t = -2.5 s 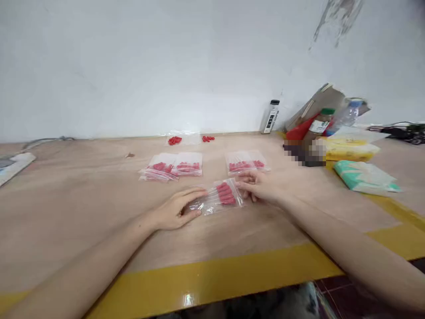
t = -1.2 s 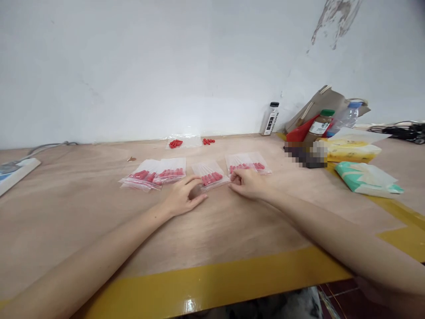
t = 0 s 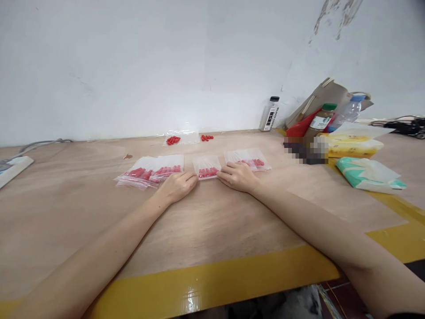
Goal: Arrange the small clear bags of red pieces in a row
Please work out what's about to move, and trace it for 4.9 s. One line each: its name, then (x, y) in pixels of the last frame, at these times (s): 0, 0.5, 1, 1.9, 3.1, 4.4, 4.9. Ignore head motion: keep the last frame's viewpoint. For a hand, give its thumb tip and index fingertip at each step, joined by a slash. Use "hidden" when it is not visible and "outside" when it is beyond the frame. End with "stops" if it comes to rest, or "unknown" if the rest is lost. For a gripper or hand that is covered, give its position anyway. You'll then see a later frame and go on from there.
small clear bag of red pieces: (207, 167) (205, 165) (206, 166) (199, 164) (195, 163) stops
small clear bag of red pieces: (236, 159) (236, 159) (236, 159) (236, 161) (224, 161) stops
left hand: (196, 179)/(197, 180) (194, 178)/(196, 179) (193, 178)/(194, 181) (203, 181)/(207, 176) (211, 169)/(212, 171) (211, 168)/(208, 172) (211, 168)/(207, 173)
right hand: (220, 175)/(220, 177) (200, 177)/(201, 179) (220, 171)/(220, 175) (236, 171)/(231, 170) (238, 168)/(241, 171) (219, 166)/(220, 170) (235, 163)/(234, 167)

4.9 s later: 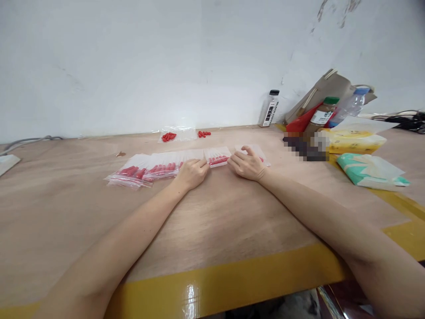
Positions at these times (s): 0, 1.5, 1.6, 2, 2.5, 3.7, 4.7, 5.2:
small clear bag of red pieces: (190, 160) (190, 160) (190, 160) (190, 160) (190, 160) (190, 160) (192, 162) (217, 159)
small clear bag of red pieces: (218, 157) (248, 161) (251, 157) stops
small clear bag of red pieces: (253, 157) (243, 148) (240, 150) (226, 160) (220, 159) (217, 159) (220, 159) (250, 152)
left hand: (207, 166)/(204, 171) (237, 167)/(235, 161) (229, 165)/(225, 159) (211, 168)/(215, 168) (212, 168)/(210, 169) (212, 168)/(207, 172) (193, 174)/(193, 161) (223, 171)/(224, 162)
right hand: (232, 161)/(232, 165) (247, 143)/(244, 147) unknown

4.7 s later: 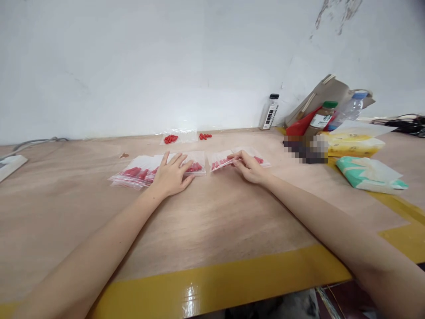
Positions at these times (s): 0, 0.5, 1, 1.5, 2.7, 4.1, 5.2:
small clear bag of red pieces: (193, 164) (218, 161) (225, 160) stops
small clear bag of red pieces: (221, 160) (251, 154) (248, 156) (255, 157) stops
small clear bag of red pieces: (165, 166) (165, 166) (170, 165) (176, 163) (198, 164) stops
left hand: (195, 175)/(195, 162) (224, 172)/(224, 164) (190, 178)/(191, 162) (180, 169)/(186, 166) (208, 175)/(211, 166) (203, 173)/(203, 173) (195, 173)/(199, 173)
right hand: (235, 160)/(236, 162) (267, 154)/(270, 153) (247, 162)/(246, 161) (229, 166)/(218, 164) (216, 169)/(217, 174) (209, 170)/(212, 173) (217, 168)/(213, 172)

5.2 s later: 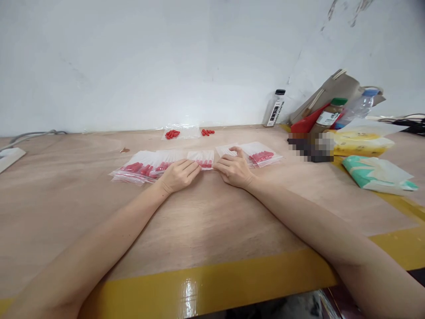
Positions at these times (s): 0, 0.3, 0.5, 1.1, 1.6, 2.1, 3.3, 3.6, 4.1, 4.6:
small clear bag of red pieces: (201, 159) (203, 159) (202, 159) (205, 161) (238, 153) (254, 153) stops
small clear bag of red pieces: (167, 162) (167, 162) (167, 162) (167, 162) (168, 164) (198, 162) (202, 157) stops
left hand: (198, 170)/(201, 170) (196, 168)/(199, 168) (195, 168)/(196, 169) (196, 173)/(191, 175) (176, 164)/(174, 168) (208, 174)/(204, 164) (198, 167)/(201, 164) (197, 169)/(201, 166) (195, 168)/(197, 167) (205, 168)/(207, 167)
right hand: (220, 165)/(216, 168) (219, 164)/(216, 168) (221, 163)/(218, 167) (215, 167)/(209, 165) (255, 152)/(246, 150) (230, 168)/(229, 163) (219, 160)/(219, 166) (221, 161)/(221, 166) (221, 159)/(217, 164) (211, 164)/(210, 166)

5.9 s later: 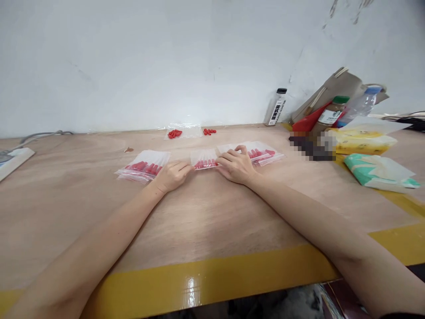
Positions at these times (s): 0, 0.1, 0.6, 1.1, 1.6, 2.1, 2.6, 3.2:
small clear bag of red pieces: (204, 159) (204, 160) (241, 145) (254, 152) stops
small clear bag of red pieces: (146, 165) (146, 165) (150, 164) (174, 163) (200, 162) stops
left hand: (193, 169)/(194, 170) (194, 171)/(195, 172) (157, 166)/(157, 159) unknown
right hand: (217, 165)/(216, 162) (215, 166)/(212, 161) (252, 145)/(243, 142) (246, 158)/(245, 150) (213, 178)/(211, 169) (214, 175)/(214, 169) (224, 166)/(222, 172) (215, 168)/(215, 172)

